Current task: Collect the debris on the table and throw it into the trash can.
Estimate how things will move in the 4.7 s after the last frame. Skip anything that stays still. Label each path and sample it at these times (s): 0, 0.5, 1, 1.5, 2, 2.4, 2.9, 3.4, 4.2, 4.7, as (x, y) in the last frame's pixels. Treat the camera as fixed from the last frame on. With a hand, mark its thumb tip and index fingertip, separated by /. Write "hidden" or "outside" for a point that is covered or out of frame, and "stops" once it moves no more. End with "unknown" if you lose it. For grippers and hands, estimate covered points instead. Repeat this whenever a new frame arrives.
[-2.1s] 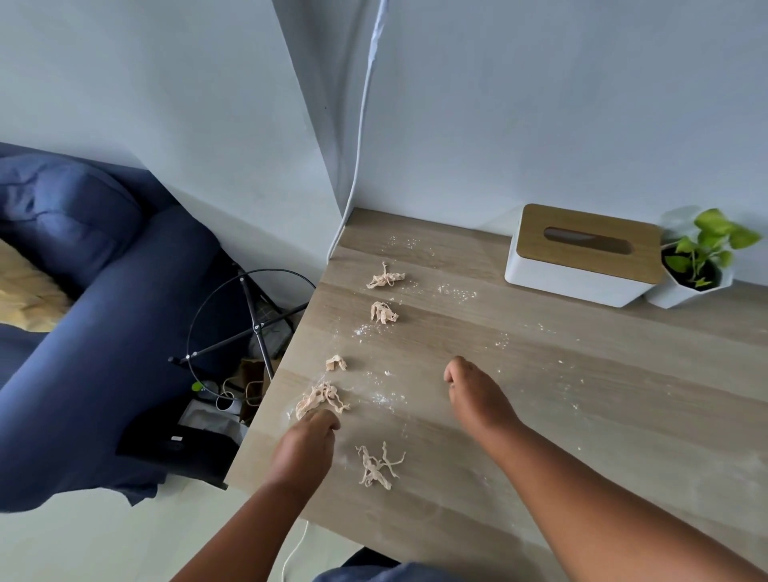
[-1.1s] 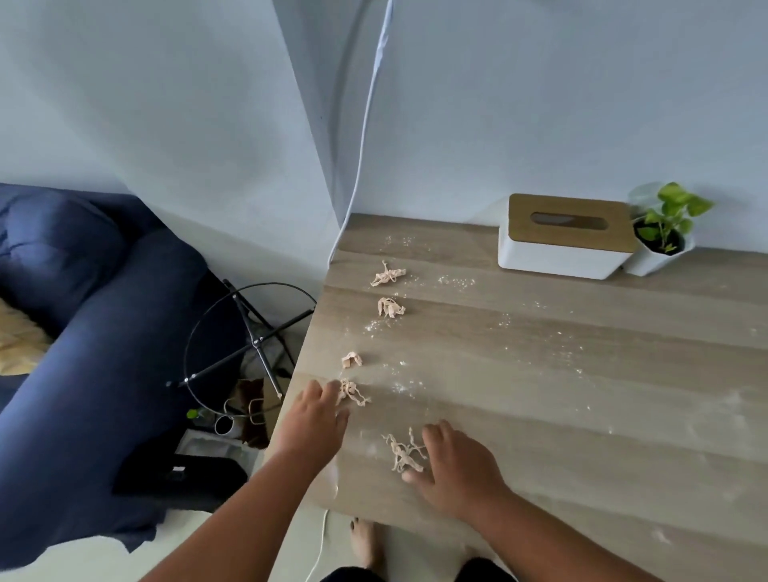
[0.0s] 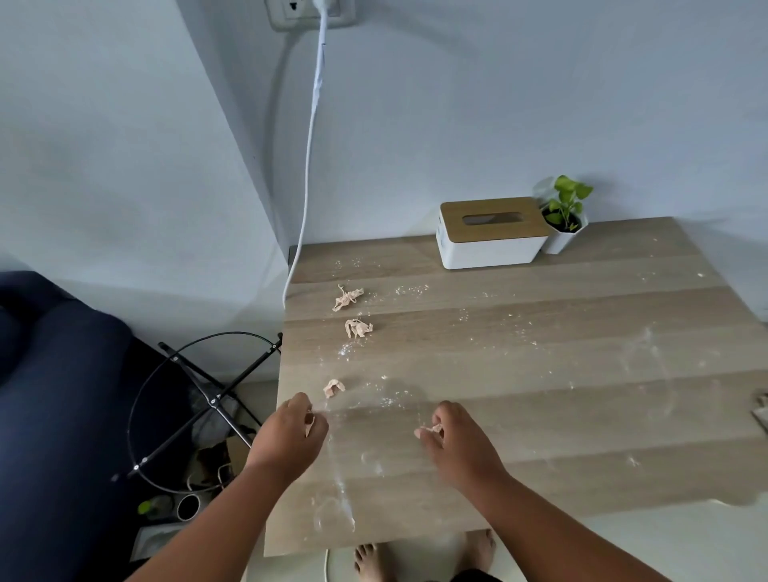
round beige debris clump: (358, 328) (358, 328) (358, 328) (358, 328) (358, 328) (358, 328) (358, 328) (356, 326) (369, 320) (381, 326)
elongated beige debris clump: (348, 298) (348, 298) (348, 298) (348, 298) (348, 298) (348, 298) (348, 298) (348, 298) (326, 298) (306, 315)
left hand: (317, 413)/(304, 426) (307, 421)/(309, 415) (304, 400)/(299, 404) (300, 403)/(293, 407) (316, 373)/(310, 385) (334, 384)/(325, 384) (305, 357)/(311, 356) (337, 298)/(330, 292) (320, 297)/(323, 300) (308, 318)/(301, 331)
right hand: (422, 427)/(437, 429) (433, 426)/(430, 423) (411, 400)/(429, 424) (433, 405)/(422, 401) (404, 348)/(414, 363) (378, 346)/(403, 355) (378, 326)/(376, 325) (356, 323)/(362, 317) (377, 319)/(370, 315) (384, 326)/(387, 331)

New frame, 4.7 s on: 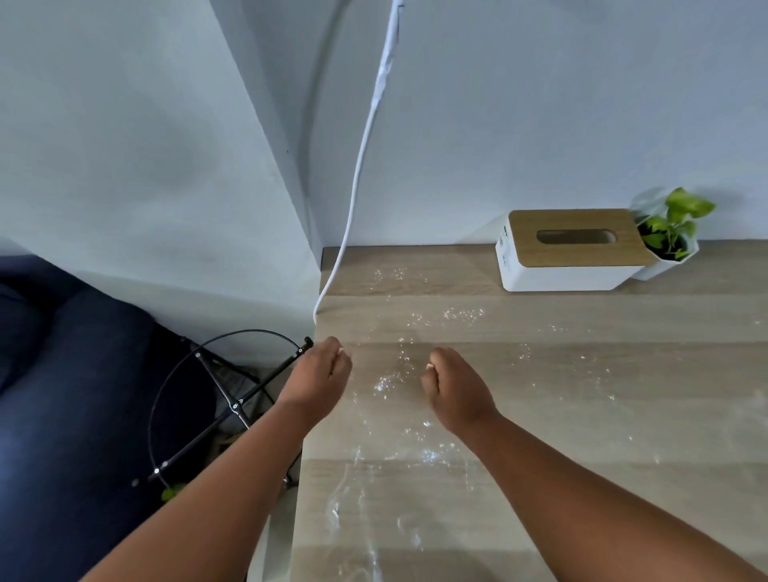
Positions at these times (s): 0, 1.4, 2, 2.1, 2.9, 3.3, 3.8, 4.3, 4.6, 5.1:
round beige debris clump: (428, 366) (546, 512) outside outside outside outside outside outside outside outside
elongated beige debris clump: (341, 350) (429, 433) (609, 541) (645, 563) outside outside outside outside outside outside
left hand: (344, 352)/(334, 370) (431, 427)/(432, 440) (639, 498)/(632, 528) (677, 520)/(676, 552) outside outside outside outside outside outside
right hand: (432, 368)/(437, 377) (559, 488)/(547, 517) outside outside outside outside outside outside outside outside

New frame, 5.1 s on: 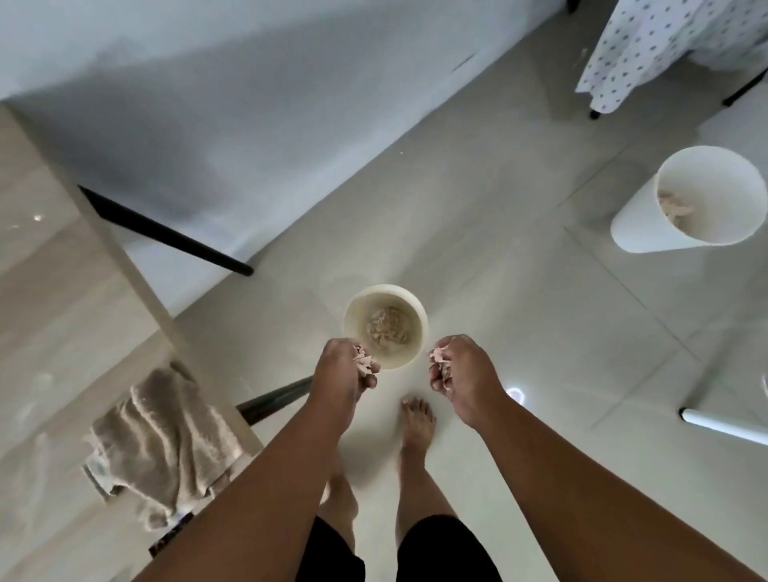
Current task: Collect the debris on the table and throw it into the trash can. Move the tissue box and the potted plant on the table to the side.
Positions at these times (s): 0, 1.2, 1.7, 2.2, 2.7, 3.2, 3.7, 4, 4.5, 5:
round beige debris clump: (439, 359) (394, 319) hidden hidden hidden hidden hidden hidden hidden hidden
elongated beige debris clump: (364, 361) (376, 325) hidden hidden hidden hidden hidden hidden hidden hidden
left hand: (354, 356)/(362, 348) (361, 340)/(359, 334) (361, 337)/(360, 326) (339, 357)/(336, 346) (142, 422)/(137, 412) outside outside outside outside outside
right hand: (444, 357)/(441, 350) (405, 334)/(407, 324) (406, 332)/(405, 322) (390, 319)/(384, 312) (222, 356)/(211, 343) outside outside outside outside outside

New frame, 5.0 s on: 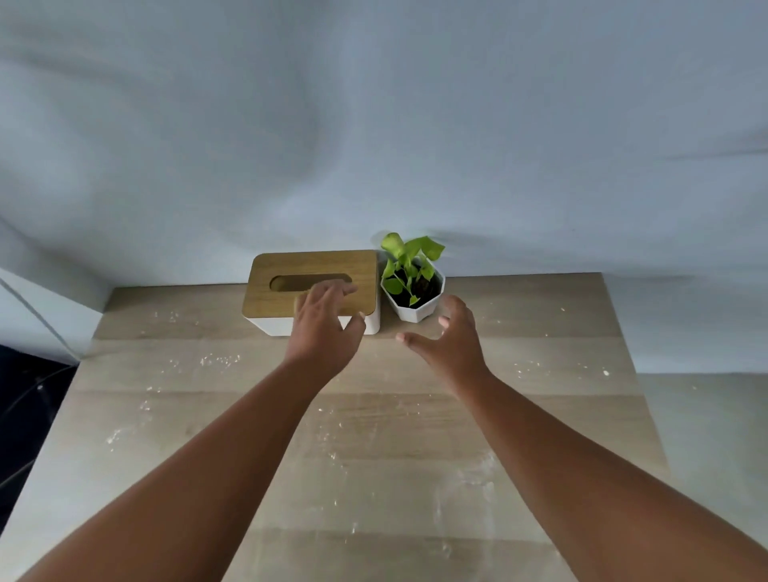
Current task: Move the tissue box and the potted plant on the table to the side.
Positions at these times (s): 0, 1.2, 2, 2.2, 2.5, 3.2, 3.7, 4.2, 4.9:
green plant in white pot: (413, 284) (412, 284) (480, 287) (521, 283) (569, 274) (594, 279) stops
left hand: (358, 316)/(354, 289) (372, 293)/(358, 265) (369, 293)/(358, 265) (370, 292)/(358, 265) (370, 292)/(358, 266) (370, 293)/(358, 266) (369, 292)/(357, 265) (369, 293)/(357, 265) (371, 294)/(365, 267)
right hand: (400, 336)/(434, 296) (395, 311)/(437, 278) (462, 319)/(509, 287) (497, 311)/(548, 284) (543, 296)/(597, 278) (566, 303)/(617, 288) (564, 302)/(613, 287) (576, 305)/(636, 285) (494, 322)/(545, 299)

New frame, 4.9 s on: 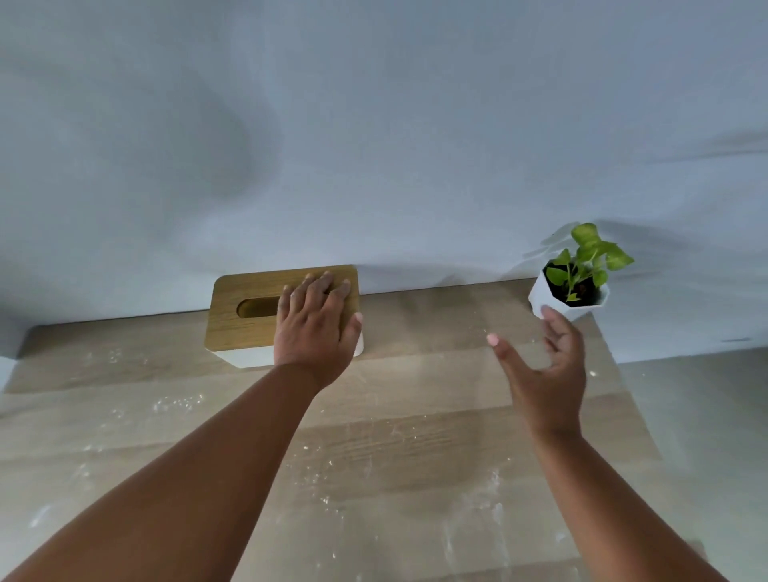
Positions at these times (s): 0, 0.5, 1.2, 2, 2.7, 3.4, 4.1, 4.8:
white tissue box with wooden lid: (284, 314) (284, 314) (299, 315) (453, 303) (475, 297) stops
left hand: (356, 314)/(345, 285) (255, 335)/(216, 289) (262, 351)/(224, 315) (407, 337)/(383, 300) (436, 329)/(410, 298) (443, 328)/(416, 297) (441, 339)/(407, 309) (465, 535)/(426, 479)
right hand: (494, 336)/(540, 307) (332, 355)/(383, 299) (329, 340)/(371, 303) (495, 330)/(532, 295) (518, 323)/(551, 290) (526, 320)/(558, 287) (537, 323)/(572, 292) (595, 503)/(622, 451)

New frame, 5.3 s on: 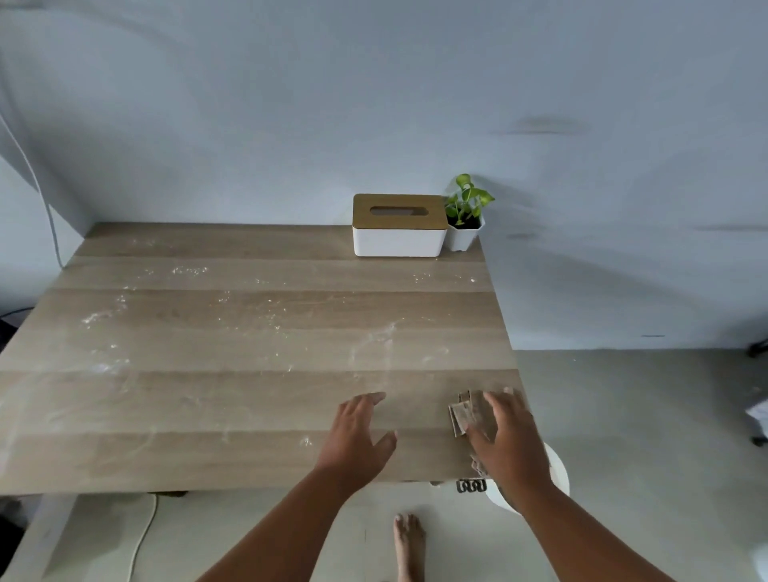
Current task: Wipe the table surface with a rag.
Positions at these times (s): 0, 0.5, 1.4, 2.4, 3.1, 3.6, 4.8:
beige rag with label: (482, 426) (492, 422) (469, 352) (476, 384) (452, 370) (465, 304) (413, 320)
left hand: (393, 432)/(381, 392) (418, 441)/(411, 407) (430, 432)/(415, 393) stops
right hand: (465, 424)/(486, 396) (475, 438)/(486, 410) (462, 362)/(461, 330) (473, 397)/(467, 366) (443, 386)/(434, 357) (459, 308)/(460, 293) (410, 334)/(402, 313)

